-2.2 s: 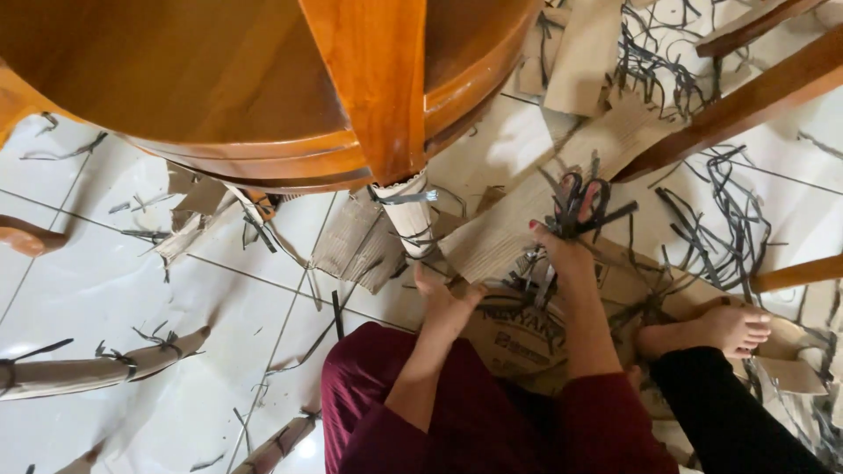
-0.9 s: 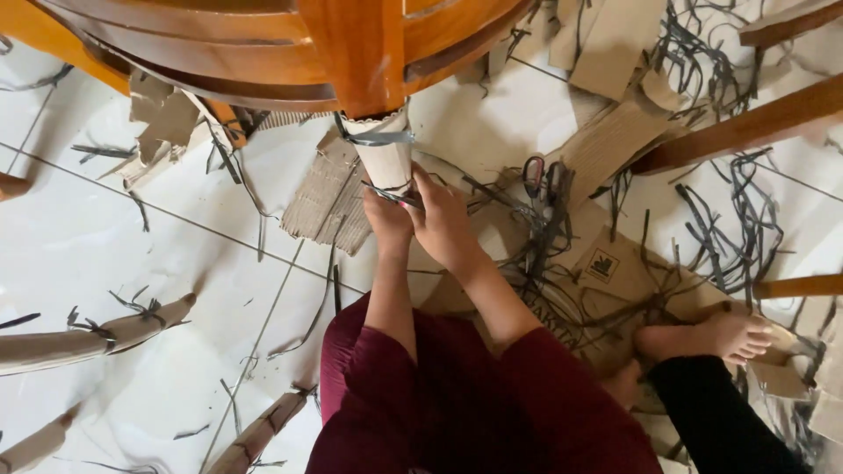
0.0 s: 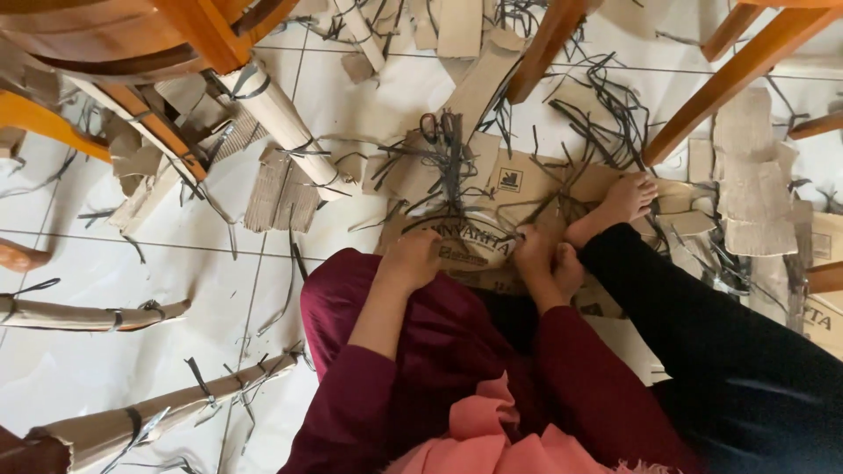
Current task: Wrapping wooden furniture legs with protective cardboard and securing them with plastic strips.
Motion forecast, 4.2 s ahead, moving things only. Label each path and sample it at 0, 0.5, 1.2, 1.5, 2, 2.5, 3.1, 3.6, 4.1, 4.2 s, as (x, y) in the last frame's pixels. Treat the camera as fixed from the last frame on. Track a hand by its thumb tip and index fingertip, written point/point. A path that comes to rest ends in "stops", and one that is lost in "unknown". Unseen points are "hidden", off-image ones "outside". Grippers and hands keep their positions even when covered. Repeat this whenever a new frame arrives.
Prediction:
left hand: (439, 257)/(439, 240) (450, 260)/(456, 241) (438, 247)/(447, 226) (389, 216)/(389, 200) (449, 149)/(454, 134) (397, 149)/(407, 141) (433, 201)/(455, 201) (592, 334)/(613, 294) (547, 197)/(557, 186) (550, 188)/(558, 178)
right hand: (511, 247)/(524, 232) (501, 183)/(503, 173) (497, 155)/(517, 141) (491, 181)/(503, 166) (458, 140)/(460, 139) (473, 180)/(475, 185) (450, 194)/(447, 189) (485, 219)/(503, 209) (553, 179)/(563, 170) (554, 179)/(556, 177)

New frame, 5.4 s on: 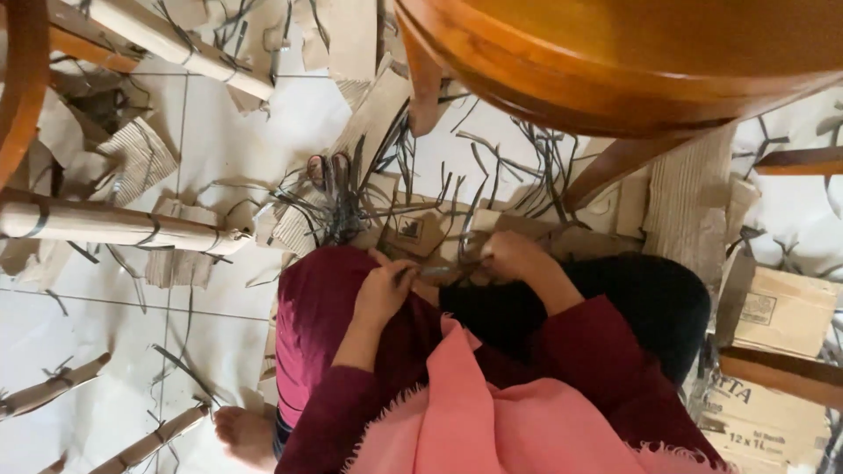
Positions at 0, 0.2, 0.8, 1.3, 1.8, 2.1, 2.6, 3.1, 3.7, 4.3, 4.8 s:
corrugated cardboard strip: (373, 118) (373, 118) (373, 118) (373, 118) (373, 118) (373, 118) (373, 118) (385, 61) (397, 171) (463, 274) (472, 285)
round wooden chair with bare legs: (619, 53) (619, 53) (619, 53) (619, 53) (619, 53) (619, 53) (619, 53) (619, 53) (619, 53) outside outside
black plastic strip: (448, 269) (484, 251) (457, 256) (446, 259) (447, 254) (428, 216) (423, 188) hidden hidden hidden hidden
left hand: (410, 272)/(415, 266) (421, 285)/(420, 264) (413, 293)/(415, 282) (419, 292)/(420, 282) (428, 276)/(435, 263) (418, 239)/(423, 217) (420, 215)/(412, 191) (423, 200)/(423, 190) (448, 246)/(410, 202) (419, 288)/(443, 281) (432, 293)/(448, 286)
right hand: (483, 261)/(484, 263) (563, 227)/(565, 229) (487, 229)/(493, 227) (454, 188)/(464, 180) (441, 185)/(442, 194) (414, 174)/(426, 173) (401, 143)/(416, 154) (387, 122)/(396, 141) (414, 262)/(434, 254) (591, 209)/(651, 196) (526, 230)/(549, 209)

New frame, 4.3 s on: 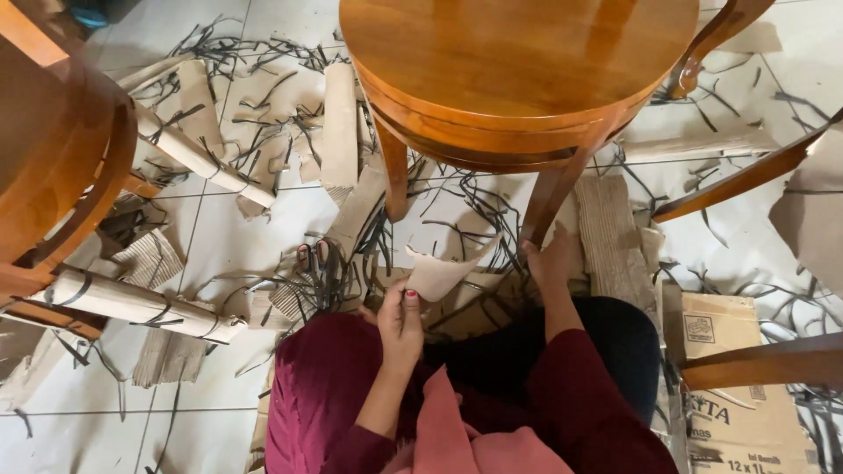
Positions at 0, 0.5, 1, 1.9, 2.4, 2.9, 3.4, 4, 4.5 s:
corrugated cardboard strip: (439, 274) (459, 279) (495, 263) (560, 203) (551, 185) (541, 165) (521, 180) (479, 190) (479, 195)
round wooden chair with bare legs: (516, 66) (468, 106) (511, 126) stops
black plastic strip: hidden hidden hidden hidden (561, 237) (546, 209) (485, 281) (478, 280) (488, 238)
left hand: (409, 290)/(425, 282) (419, 307)/(431, 299) (448, 296)/(459, 286) (515, 268)/(496, 230) (508, 243)/(502, 223) (489, 208)/(473, 201) (473, 214)/(459, 214) (451, 221)/(439, 225) (457, 204)/(428, 191)
right hand: (525, 240)/(563, 223) (483, 266)/(496, 249) (506, 261)/(498, 248) (536, 272)/(529, 235) (524, 242)/(524, 226) (515, 197)/(520, 201) (487, 295)/(492, 292) (475, 275)/(482, 267) (467, 265)/(474, 261)

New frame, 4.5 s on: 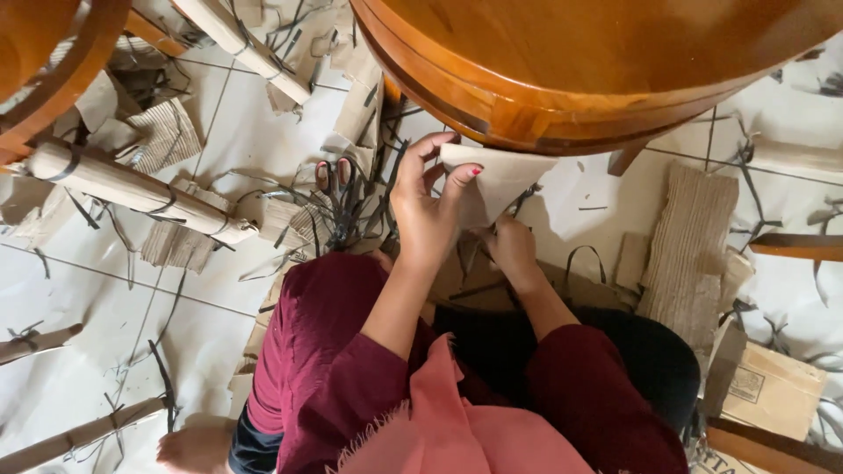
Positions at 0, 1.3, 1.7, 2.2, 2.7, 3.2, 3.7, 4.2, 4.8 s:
corrugated cardboard strip: (493, 179) (563, 209) (561, 211) (566, 213) (574, 223) (572, 235) (571, 236) (556, 225) (564, 236)
black plastic strip: (516, 205) hidden hidden hidden (623, 243) (622, 246) (611, 246) (614, 235) (624, 248)
left hand: (482, 164)/(450, 134) (530, 209)/(540, 178) (534, 205)/(537, 192) (539, 205)/(543, 202) (554, 225)/(565, 208) (544, 222)/(562, 222) (571, 231)/(561, 233) (539, 212)/(545, 204) (551, 223)/(553, 226)
right hand: (482, 229)/(492, 226) (585, 214)/(598, 197) (577, 210)/(582, 183) (584, 210)/(598, 182) (574, 231)/(588, 201) (566, 242)/(582, 218) (561, 242)/(567, 231) (573, 224)/(574, 214) (585, 232)/(580, 234)

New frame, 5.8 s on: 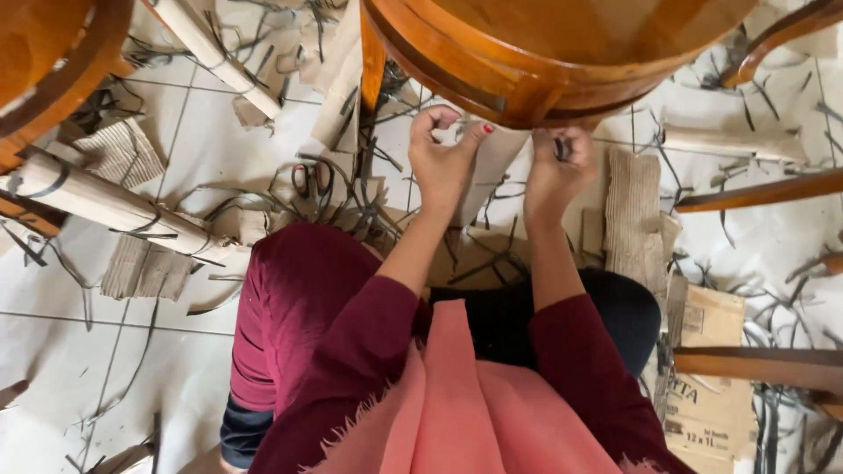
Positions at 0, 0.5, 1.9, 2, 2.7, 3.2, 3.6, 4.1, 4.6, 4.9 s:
corrugated cardboard strip: (493, 161) (478, 138) (510, 164) (510, 168) (483, 146) (484, 144) (486, 147) stops
black plastic strip: (560, 149) (516, 157) (565, 190) (565, 186) (556, 148) (524, 169) (508, 168) (546, 144) (523, 134) (515, 156)
left hand: (492, 124)/(456, 119) (491, 138)/(463, 114) (491, 176)/(491, 148) (488, 170)/(490, 149) (474, 119)/(457, 108) (481, 153)/(467, 127) (503, 150)/(466, 133) (505, 146)/(471, 128) (509, 143)/(474, 128) (510, 152)/(481, 123)
right hand: (543, 130)/(550, 137) (503, 146)/(517, 125) (532, 181)/(548, 150) (531, 174)/(543, 150) (519, 124)/(547, 128) (512, 135)/(509, 134) (518, 146)/(524, 140) (568, 168)/(574, 162) (525, 136)/(535, 133) (524, 140)/(523, 130)

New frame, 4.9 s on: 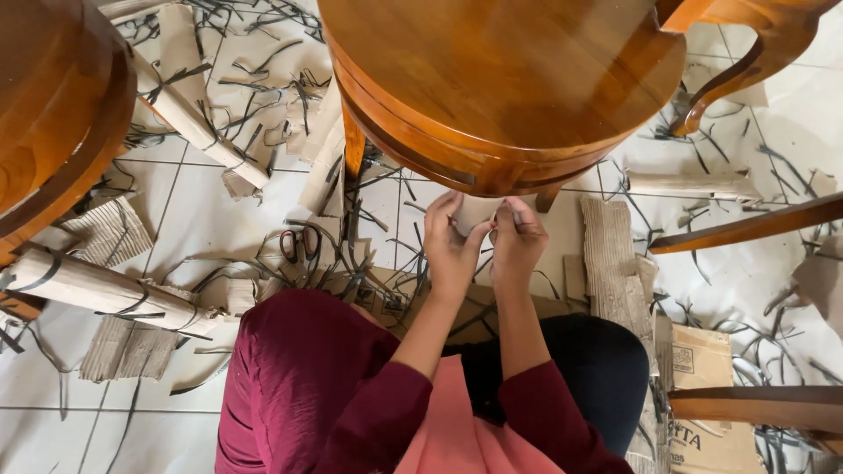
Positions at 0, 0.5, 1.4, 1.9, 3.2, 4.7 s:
corrugated cardboard strip: (476, 215) (475, 219) (491, 203) stops
black plastic strip: (498, 221) (499, 214) (452, 192) (479, 214) (488, 228) (461, 202)
left hand: (493, 220)/(463, 196) (455, 194)/(427, 171) (436, 193)/(442, 195) (475, 229)/(478, 231) (490, 227)/(499, 225) (460, 182)/(467, 196)
right hand: (504, 206)/(502, 197) (488, 212)/(491, 215) (467, 190)/(508, 182) (463, 191)/(522, 182) (509, 231)/(500, 227) (476, 230)/(471, 249)

